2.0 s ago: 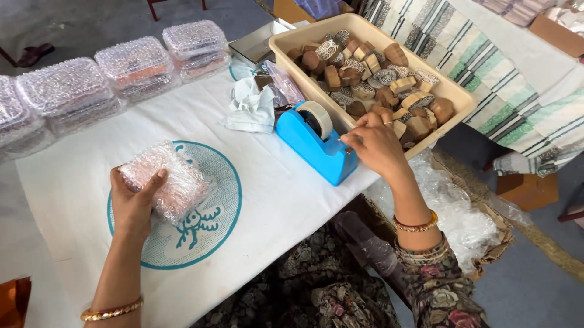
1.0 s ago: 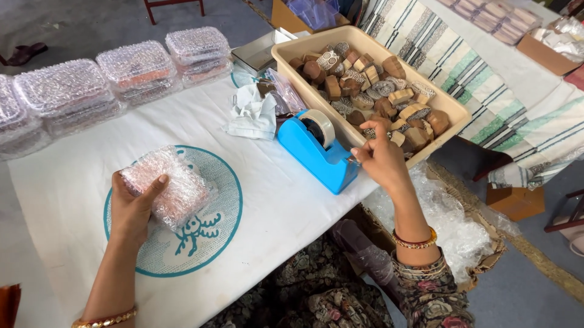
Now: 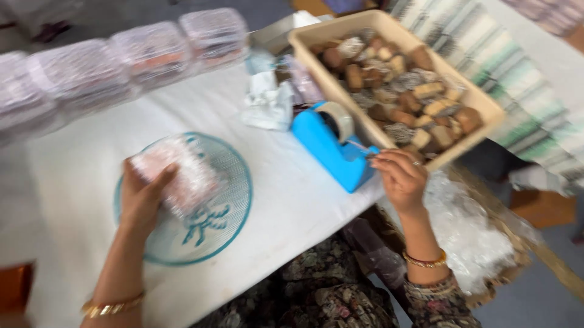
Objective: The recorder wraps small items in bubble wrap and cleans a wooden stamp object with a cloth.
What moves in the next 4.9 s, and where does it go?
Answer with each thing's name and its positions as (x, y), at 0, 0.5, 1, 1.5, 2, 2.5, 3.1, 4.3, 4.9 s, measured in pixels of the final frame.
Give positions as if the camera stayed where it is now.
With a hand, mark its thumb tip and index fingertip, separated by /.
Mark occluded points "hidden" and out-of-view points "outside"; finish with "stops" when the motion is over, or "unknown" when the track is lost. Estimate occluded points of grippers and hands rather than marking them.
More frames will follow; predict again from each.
bubble-wrapped plastic box: (178, 175) (180, 171) (192, 172) (192, 169) (186, 168) (187, 150) (184, 146) (191, 164) (182, 156)
strip of clear tape: (361, 148) (360, 173) (179, 163) (185, 161) hidden hidden hidden hidden hidden
left hand: (174, 168)/(151, 159) (171, 162)/(141, 152) (189, 161)/(152, 150) (184, 162)/(168, 151) (177, 159)/(155, 148) (166, 163)/(153, 133) (158, 152)/(157, 145) (176, 156)/(163, 150) (168, 153)/(158, 151)
right hand: (377, 161)/(375, 162) (357, 171)/(363, 170) (184, 159)/(179, 156) (194, 163)/(190, 157) (199, 191)/(171, 155) (208, 146)/(194, 125) (201, 139)/(195, 128) (192, 153)/(196, 138) (197, 166)/(191, 143)

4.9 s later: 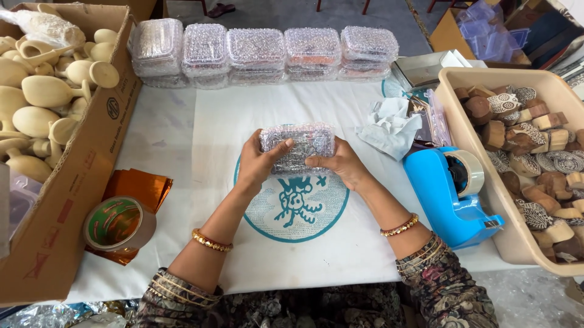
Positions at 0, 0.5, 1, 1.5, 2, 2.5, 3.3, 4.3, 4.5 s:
bubble-wrapped plastic box: (298, 149) (304, 142) (293, 144) (252, 122) (238, 116) (319, 41) (214, 111) (189, 107) (184, 98)
left hand: (292, 143)/(280, 137) (298, 151)/(284, 142) (297, 153)/(275, 137) (260, 132)/(236, 120) (246, 132)/(225, 122) (250, 143)/(235, 131) (203, 114)/(195, 110) (172, 117)/(172, 118) (164, 111)/(169, 114)
right hand: (308, 163)/(307, 140) (315, 153)/(315, 140) (298, 159)/(308, 132) (266, 141)/(291, 103) (249, 136)/(260, 100) (333, 49)/(353, 38) (224, 107)/(249, 79) (240, 130)/(237, 112) (237, 149)/(231, 127)

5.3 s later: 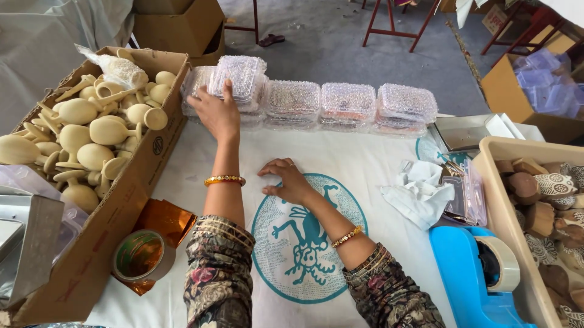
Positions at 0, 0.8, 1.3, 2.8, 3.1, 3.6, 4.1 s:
bubble-wrapped plastic box: (237, 79) (243, 76) (246, 78) (240, 91) (240, 91) (240, 91) (258, 88)
left hand: (229, 80)/(201, 88) (256, 80)/(229, 73) (266, 87)/(238, 69) outside/(226, 308) (248, 309)/(251, 253) (262, 122)/(252, 113) (253, 89)/(223, 104)
right hand: (264, 192)/(261, 176) (266, 193)/(262, 178) (265, 193)/(262, 178) (267, 194)/(262, 179) (288, 244)/(279, 221) (303, 227)/(299, 201) (301, 229)/(294, 201)

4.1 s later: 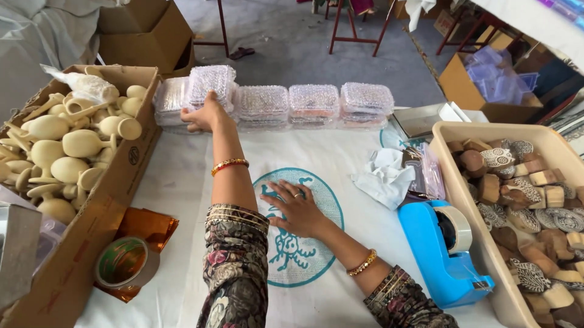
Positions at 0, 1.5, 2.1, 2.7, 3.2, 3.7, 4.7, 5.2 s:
bubble-wrapped plastic box: (211, 87) (197, 144) (191, 140) (178, 136) (175, 138) (171, 140) (177, 143) (174, 145)
left hand: (213, 92)/(185, 109) (169, 136)/(174, 136) (175, 138)/(175, 133) (180, 144)/(159, 146) (178, 140)/(150, 147) (179, 145)/(171, 141) (176, 151)/(173, 143) (176, 151)/(172, 141)
right hand: (270, 222)/(262, 196) (264, 223)/(260, 197) (217, 141)/(226, 127) (207, 142)/(217, 131) (201, 142)/(212, 134) (196, 150)/(199, 135) (202, 164)/(208, 142) (202, 159)/(193, 147)

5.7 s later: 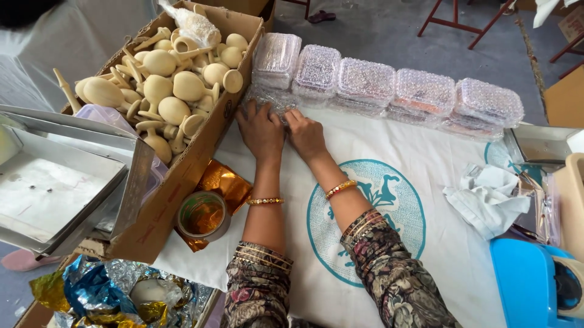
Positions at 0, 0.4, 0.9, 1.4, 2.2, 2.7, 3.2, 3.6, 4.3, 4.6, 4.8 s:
crumpled pale blue cloth: (486, 200) (486, 200) (486, 200) (486, 200) (486, 200) (506, 189) (507, 205) stops
round tree-pattern wooden stamp: hidden hidden hidden hidden hidden hidden hidden outside (426, 239) (400, 208) (394, 198)
left hand: (270, 115)/(270, 106) (270, 112)/(269, 100) (295, 106)/(302, 99) (395, 210)/(402, 192) (429, 261)/(442, 239) (425, 253)/(439, 233) (425, 253)/(439, 234) (426, 252)/(439, 235) (437, 215)/(436, 215) (415, 192)/(405, 184) (397, 208)/(401, 186)
right hand: (291, 122)/(287, 117) (301, 148)/(299, 116) outside/(458, 310) outside outside (471, 205)/(467, 176) outside outside outside outside outside

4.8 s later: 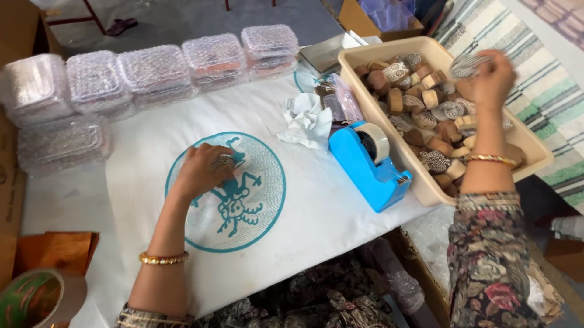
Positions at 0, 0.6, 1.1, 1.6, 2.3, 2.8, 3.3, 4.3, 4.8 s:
crumpled pale blue cloth: (306, 120) (306, 120) (312, 119) (294, 128) (216, 157) (237, 123) (233, 130) (249, 140) (228, 158)
round tree-pattern wooden stamp: (224, 163) (191, 168) (186, 167) hidden hidden (177, 177) stops
oval carved wooden stamp: (467, 66) (232, 172) (228, 165) (228, 167) (220, 162) (230, 141) (228, 144) (236, 151) (222, 153)
left hand: (236, 169)/(230, 149) (202, 192)/(202, 154) (197, 190)/(198, 154) (236, 189)/(219, 152) (229, 181)/(201, 120) (239, 162)/(206, 111) (230, 156)/(231, 132) (241, 149)/(230, 134) (233, 148)/(225, 140)
right hand: (483, 62)/(477, 56) (225, 159)/(218, 155) (274, 125)/(271, 103) (284, 127)/(284, 119) (223, 169)/(215, 157) (243, 126)/(234, 118) (248, 118)/(227, 121) (246, 130)/(233, 119) (229, 136)/(216, 129)

